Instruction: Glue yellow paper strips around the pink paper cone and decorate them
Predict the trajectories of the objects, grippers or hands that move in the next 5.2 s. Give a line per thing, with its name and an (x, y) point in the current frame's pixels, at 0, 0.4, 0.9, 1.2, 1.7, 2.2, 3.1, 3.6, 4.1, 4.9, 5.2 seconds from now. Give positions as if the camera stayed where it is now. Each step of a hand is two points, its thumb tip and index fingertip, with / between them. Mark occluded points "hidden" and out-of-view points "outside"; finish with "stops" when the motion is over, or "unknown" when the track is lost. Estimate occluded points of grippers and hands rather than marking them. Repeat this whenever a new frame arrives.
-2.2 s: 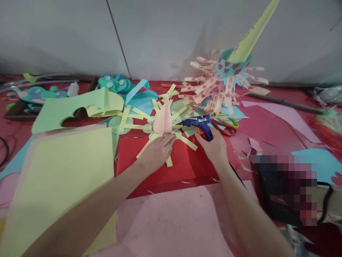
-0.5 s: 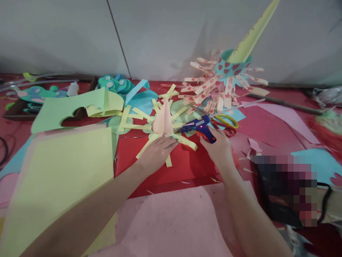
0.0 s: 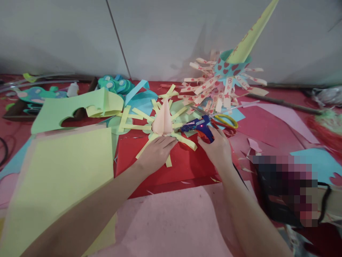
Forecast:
blue hot glue gun: (200, 126) (202, 124) (202, 124) (203, 124) (202, 124) (203, 124) (203, 123) (202, 123) (204, 123) (206, 121) (208, 121)
left hand: (168, 147)/(177, 141) (169, 145)/(175, 137) (168, 144)/(175, 134) (177, 150)/(178, 137) (180, 156)/(181, 141) (179, 152)/(179, 138) (178, 153)/(178, 139) (178, 152)/(178, 138) (165, 133)/(166, 126) (160, 123)/(152, 101) (163, 125)/(151, 105)

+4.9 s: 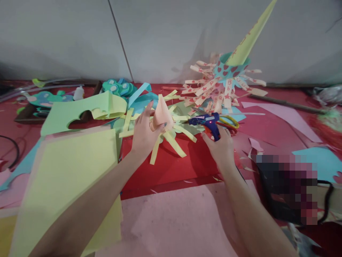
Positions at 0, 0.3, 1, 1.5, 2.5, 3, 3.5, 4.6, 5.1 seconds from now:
blue hot glue gun: (207, 121) (209, 121) (195, 128) (194, 128) (195, 129) (195, 129) (195, 128) (200, 126) (200, 126)
left hand: (162, 124)/(155, 103) (165, 125)/(154, 107) (168, 143)/(164, 138) (168, 144)/(167, 139) (167, 144)/(168, 145) (167, 144)/(169, 145) (168, 144)/(169, 146) stops
right hand: (204, 132)/(211, 124) (205, 132)/(212, 125) (194, 139)/(200, 129) (193, 139)/(199, 131) (196, 139)/(200, 130) (197, 140)/(199, 130) (198, 139)/(201, 129) (197, 137)/(204, 127) (197, 137)/(204, 128)

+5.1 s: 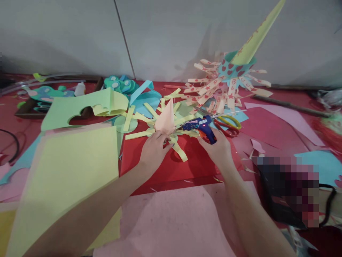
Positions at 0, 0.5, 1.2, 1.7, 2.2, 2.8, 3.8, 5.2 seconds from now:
left hand: (171, 144)/(169, 143) (171, 143)/(170, 141) (168, 139)/(170, 140) (170, 138)/(170, 133) (176, 146)/(170, 142) (176, 147)/(171, 141) (182, 155)/(180, 153) (183, 156)/(174, 138)

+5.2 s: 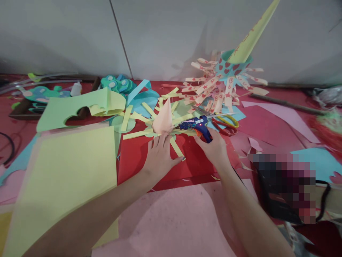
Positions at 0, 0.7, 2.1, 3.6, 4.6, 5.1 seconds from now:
blue hot glue gun: (198, 125) (198, 125) (198, 125) (198, 125) (205, 120) (217, 115)
pink paper cone with yellow strips: (164, 119) (164, 119) (164, 119) (164, 119) (164, 109) (156, 99)
left hand: (181, 155)/(172, 138) (181, 155)/(170, 137) (180, 155)/(170, 133) (180, 155)/(171, 135) (166, 111)/(161, 90) (161, 103)/(152, 87)
right hand: (195, 135)/(201, 128) (195, 135)/(200, 128) (195, 136)/(200, 128) (195, 136)/(200, 129) (202, 132)/(207, 124) (212, 126)/(214, 121)

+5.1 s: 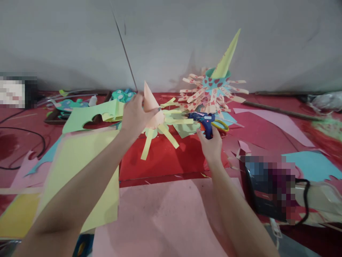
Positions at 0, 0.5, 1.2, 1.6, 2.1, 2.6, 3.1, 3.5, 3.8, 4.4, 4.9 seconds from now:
blue hot glue gun: (204, 120) (201, 121) (189, 126) stops
pink paper cone with yellow strips: (152, 107) (156, 122) stops
left hand: (156, 110)/(149, 99) (155, 120)/(150, 113) (162, 142)/(160, 138) (157, 140)/(159, 137) (157, 139)/(156, 137) (156, 138)/(157, 139) (153, 136)/(155, 137) (151, 134)/(152, 134) (150, 133)/(150, 134) (159, 136)/(158, 139) (164, 143)/(161, 137)
right hand: (199, 129)/(203, 125) (196, 130)/(202, 125) (185, 135)/(192, 130) stops

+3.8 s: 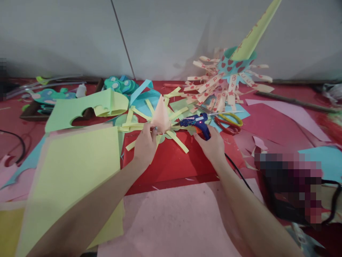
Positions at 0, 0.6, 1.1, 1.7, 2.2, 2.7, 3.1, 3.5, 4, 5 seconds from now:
left hand: (154, 129)/(155, 131) (166, 134)/(164, 136) (170, 140)/(166, 134) (172, 143)/(176, 139) stops
right hand: (195, 132)/(201, 124) (195, 132)/(201, 125) (195, 132)/(201, 125) (193, 134)/(200, 124) (194, 135)/(199, 124) (195, 134)/(198, 124) (195, 135)/(199, 125) (198, 135)/(202, 124) (202, 135)/(203, 124) (199, 133)/(207, 124)

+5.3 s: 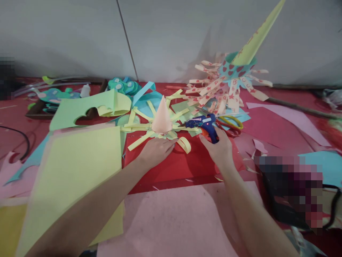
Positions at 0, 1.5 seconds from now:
left hand: (173, 144)/(176, 138) (183, 157)/(181, 146)

